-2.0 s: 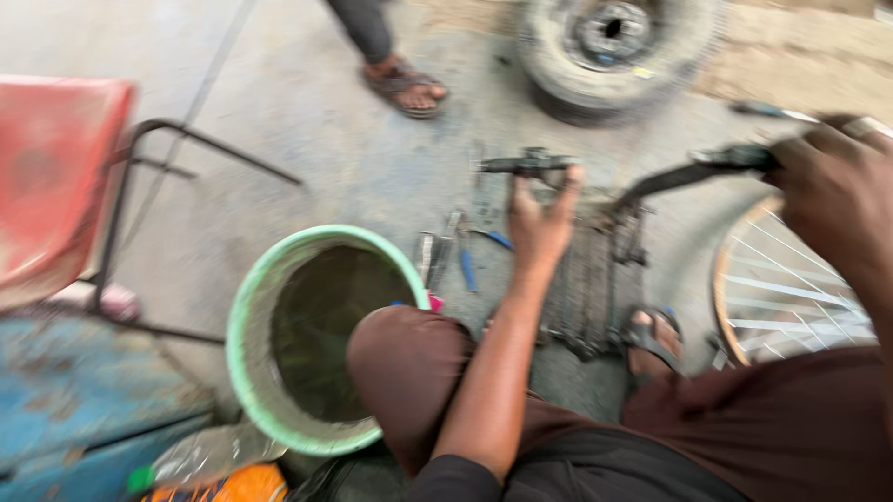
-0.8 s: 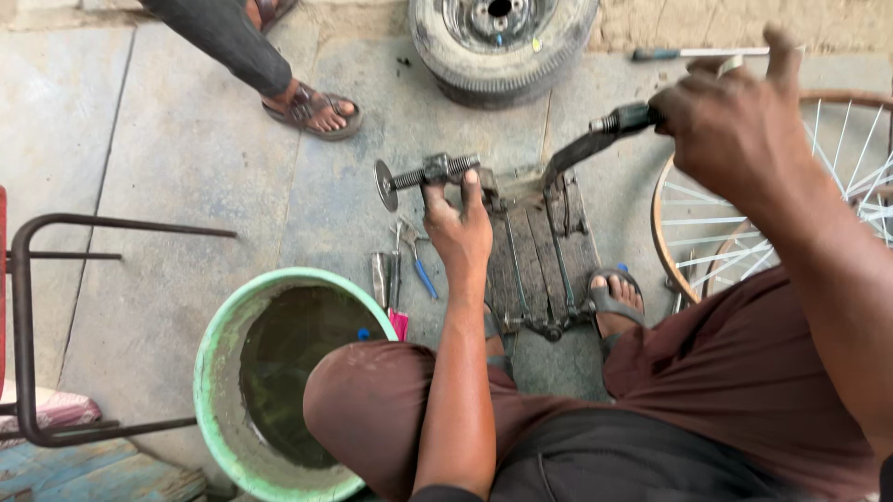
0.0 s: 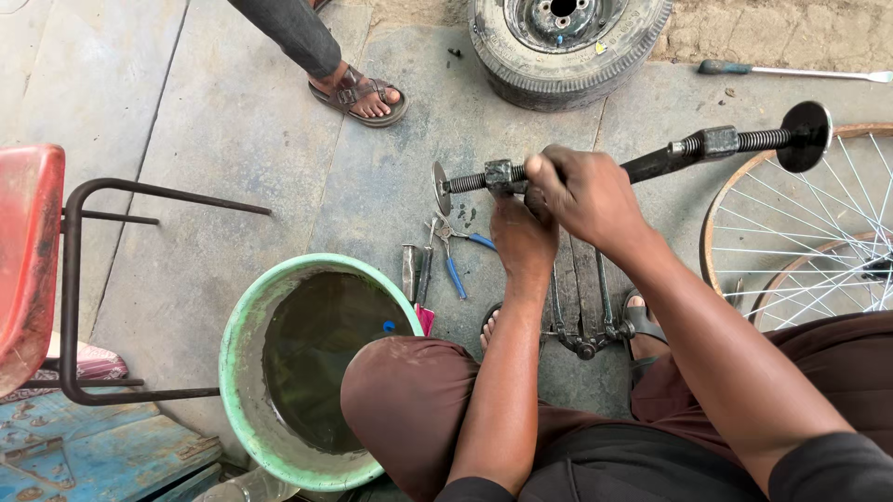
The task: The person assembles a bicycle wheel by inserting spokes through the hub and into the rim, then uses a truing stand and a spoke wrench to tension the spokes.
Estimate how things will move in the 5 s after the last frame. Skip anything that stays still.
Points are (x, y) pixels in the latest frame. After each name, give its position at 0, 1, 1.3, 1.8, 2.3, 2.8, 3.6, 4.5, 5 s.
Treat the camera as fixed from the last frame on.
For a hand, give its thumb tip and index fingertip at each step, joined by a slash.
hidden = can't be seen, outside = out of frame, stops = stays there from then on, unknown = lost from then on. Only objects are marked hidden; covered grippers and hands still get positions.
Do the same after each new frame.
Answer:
metal truing stand with screw clamps: (575, 230) (577, 231) (576, 233) (578, 230) (579, 233) (571, 220) stops
left hand: (539, 185)/(517, 185) (542, 189)/(519, 185) (543, 186)/(516, 181) (543, 188)/(517, 182) (544, 185)/(517, 182) (543, 182)/(523, 175) (500, 245)/(496, 240) (515, 272)/(509, 258) (519, 264)/(521, 259)
right hand: (526, 161)/(546, 184) (535, 159)/(552, 186) (535, 154)/(553, 182) (533, 156)/(549, 178) (530, 162)/(539, 164) (566, 156)/(582, 149) (790, 173)/(824, 155) (826, 177)/(861, 166) (715, 215)/(748, 175)

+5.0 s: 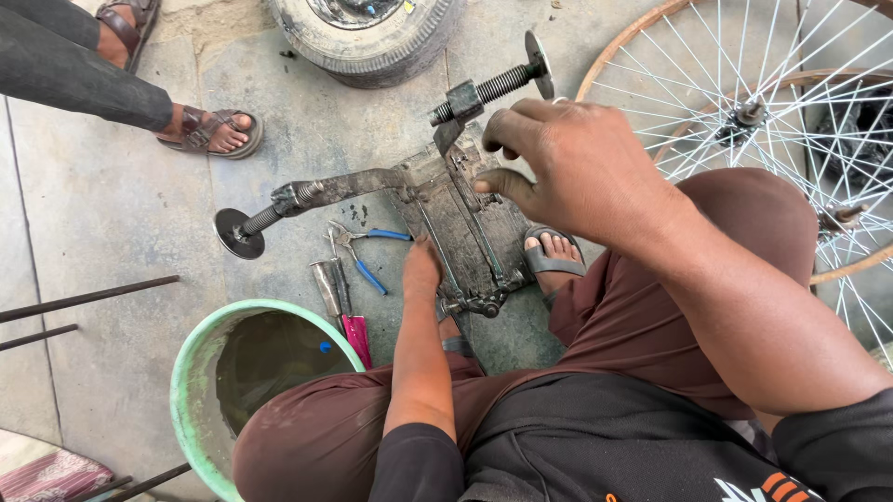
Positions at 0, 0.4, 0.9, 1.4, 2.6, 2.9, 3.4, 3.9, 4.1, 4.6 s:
rusty spoked bicycle wheel: (744, 119) (744, 119) (744, 119) (744, 119) (744, 119) (744, 119) (744, 119) (733, 153) (750, 163) (872, 59)
left hand: (429, 247)/(431, 242) (424, 240)/(419, 240) (402, 210)/(402, 205) (411, 200)/(409, 192) (406, 287)/(402, 266) (445, 366)/(446, 335) (446, 468)/(448, 438) (370, 351)/(356, 326) (380, 365)/(363, 329) (387, 362)/(371, 324)
right hand: (479, 189)/(496, 142) (482, 177)/(499, 133) (498, 182)/(505, 139) (444, 224)/(437, 186) (406, 248)/(401, 203) (564, 136)/(569, 119) (670, 189)/(729, 160) (692, 174)/(738, 168) (714, 169)/(761, 175) (856, 94)/(844, 99)

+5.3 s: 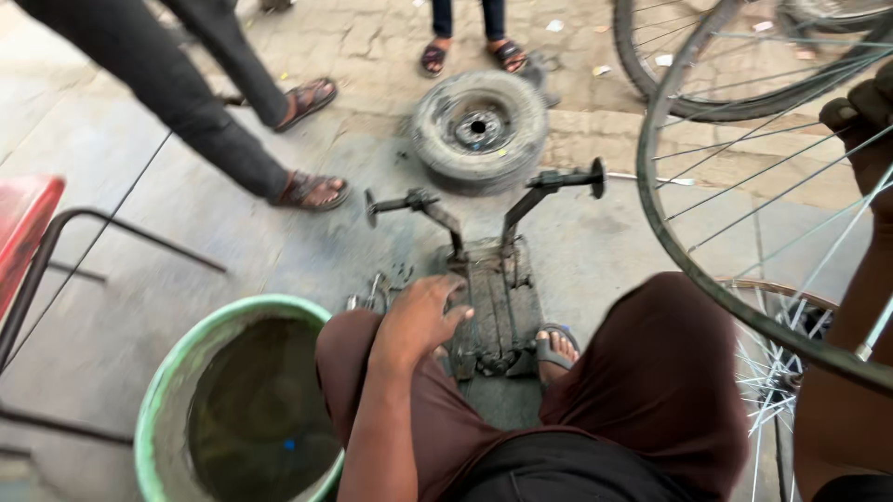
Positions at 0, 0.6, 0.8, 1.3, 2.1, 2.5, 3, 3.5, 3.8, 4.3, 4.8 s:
rusty spoked bicycle wheel: (830, 167) (563, 171) (525, 200) (496, 208) (505, 196) (494, 191) (500, 187) (497, 179) (495, 176) (492, 181) (486, 181)
metal truing stand with screw clamps: (484, 272) (484, 272) (484, 272) (484, 272) (471, 285) (486, 286) (485, 291) (474, 294) (470, 292) stops
left hand: (467, 312)/(460, 283) (435, 239)/(427, 231) (432, 212)/(423, 207) (410, 212)/(409, 211) (411, 209)/(402, 212) (404, 211)/(407, 199) (400, 213)/(407, 205) (384, 228)/(388, 217) (384, 237)/(390, 226) (380, 236)/(388, 227) (379, 231)/(388, 224)
right hand: (815, 173)/(783, 169) (538, 226)/(530, 224) (513, 237)/(508, 221) (488, 243)/(498, 227) (494, 238)/(496, 231) (499, 242)/(496, 227) (494, 235)/(491, 227) (491, 237)/(495, 219) (487, 229)/(495, 220) (487, 236)/(498, 220) (486, 240)/(499, 229)

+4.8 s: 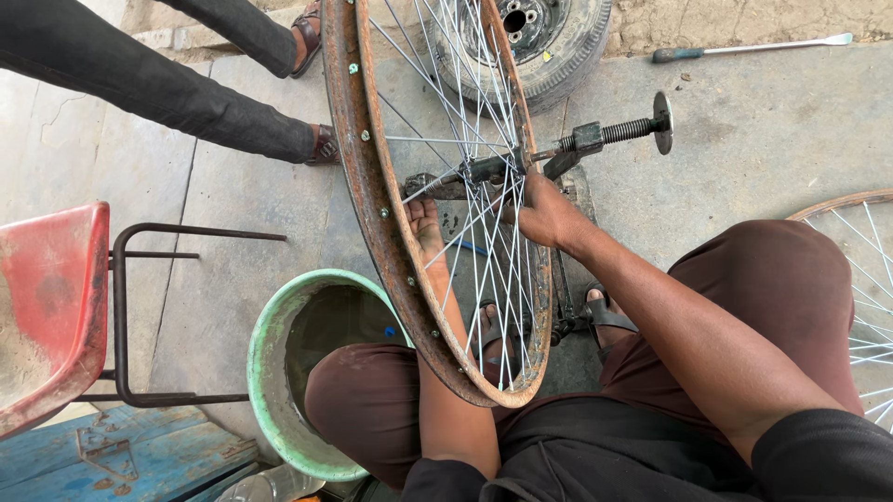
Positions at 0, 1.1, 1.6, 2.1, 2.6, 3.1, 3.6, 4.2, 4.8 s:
rusty spoked bicycle wheel: (467, 172) (473, 174) (471, 175) (480, 172) (483, 174) (482, 172) (478, 172) (446, 164) (446, 164)
left hand: (388, 213)/(397, 203) (391, 205)/(401, 190) (340, 178)/(379, 204) (348, 177)/(370, 203) (357, 183)/(381, 197) (361, 181)/(394, 207) (386, 156)/(383, 148) (394, 153)/(385, 164) (383, 143)/(383, 160)
right hand: (500, 214)/(519, 191) (498, 213)/(497, 193) (501, 215)/(495, 196) (503, 207)/(504, 182) (510, 209)/(511, 199) (510, 206)/(511, 196) (497, 201)/(518, 159) (615, 146)/(623, 118) (624, 90)/(620, 93)

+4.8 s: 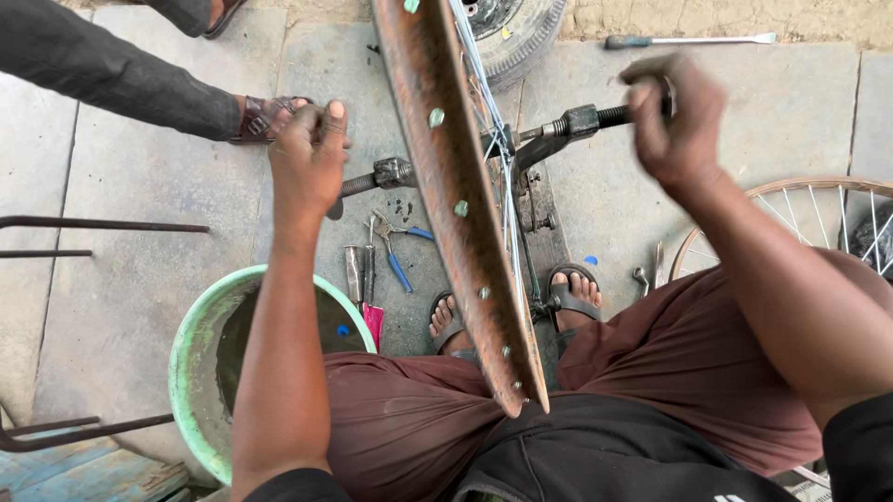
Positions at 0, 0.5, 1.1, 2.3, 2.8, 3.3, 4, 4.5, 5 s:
metal truing stand with screw clamps: (513, 206) (523, 205) (523, 208) (525, 220) (524, 204) (525, 205) (530, 218) (530, 210) (532, 211)
left hand: (355, 120)/(352, 139) (361, 145)/(356, 150) (358, 149)/(351, 120) (381, 158)/(367, 164) (383, 146)/(372, 163) (366, 145)/(351, 148) (372, 162)/(358, 167) (368, 148)/(357, 160) (375, 133)/(368, 141)
right hand: (641, 74)/(630, 77) (636, 72)/(625, 95) (653, 70)/(633, 91) (626, 87)/(650, 124) (629, 98)/(634, 100) (621, 63)/(635, 94) (614, 84)/(642, 125) (630, 87)/(636, 107) (631, 83)/(639, 80)

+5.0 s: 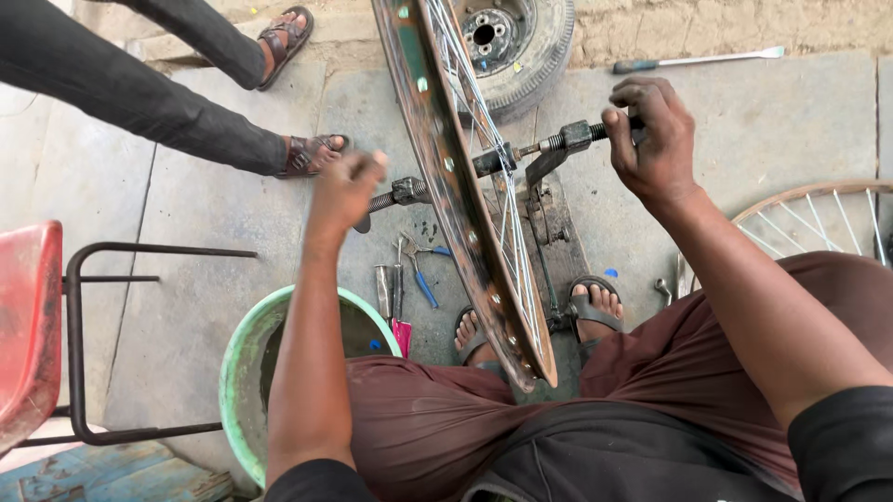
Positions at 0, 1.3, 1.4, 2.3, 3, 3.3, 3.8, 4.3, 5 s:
left hand: (386, 156)/(381, 164) (397, 185)/(393, 184) (394, 187)/(390, 185) (367, 180)/(370, 193) (404, 168)/(390, 179) (399, 169)/(386, 177) (387, 167)/(381, 175) (383, 164)/(373, 178) (386, 173)/(375, 179)
right hand: (610, 100)/(619, 96) (626, 117)/(623, 124) (625, 106)/(633, 132) (606, 102)/(636, 136) (616, 85)/(622, 117) (614, 82)/(625, 119) (624, 90)/(622, 110) (617, 81)/(622, 116) (616, 76)/(619, 110)

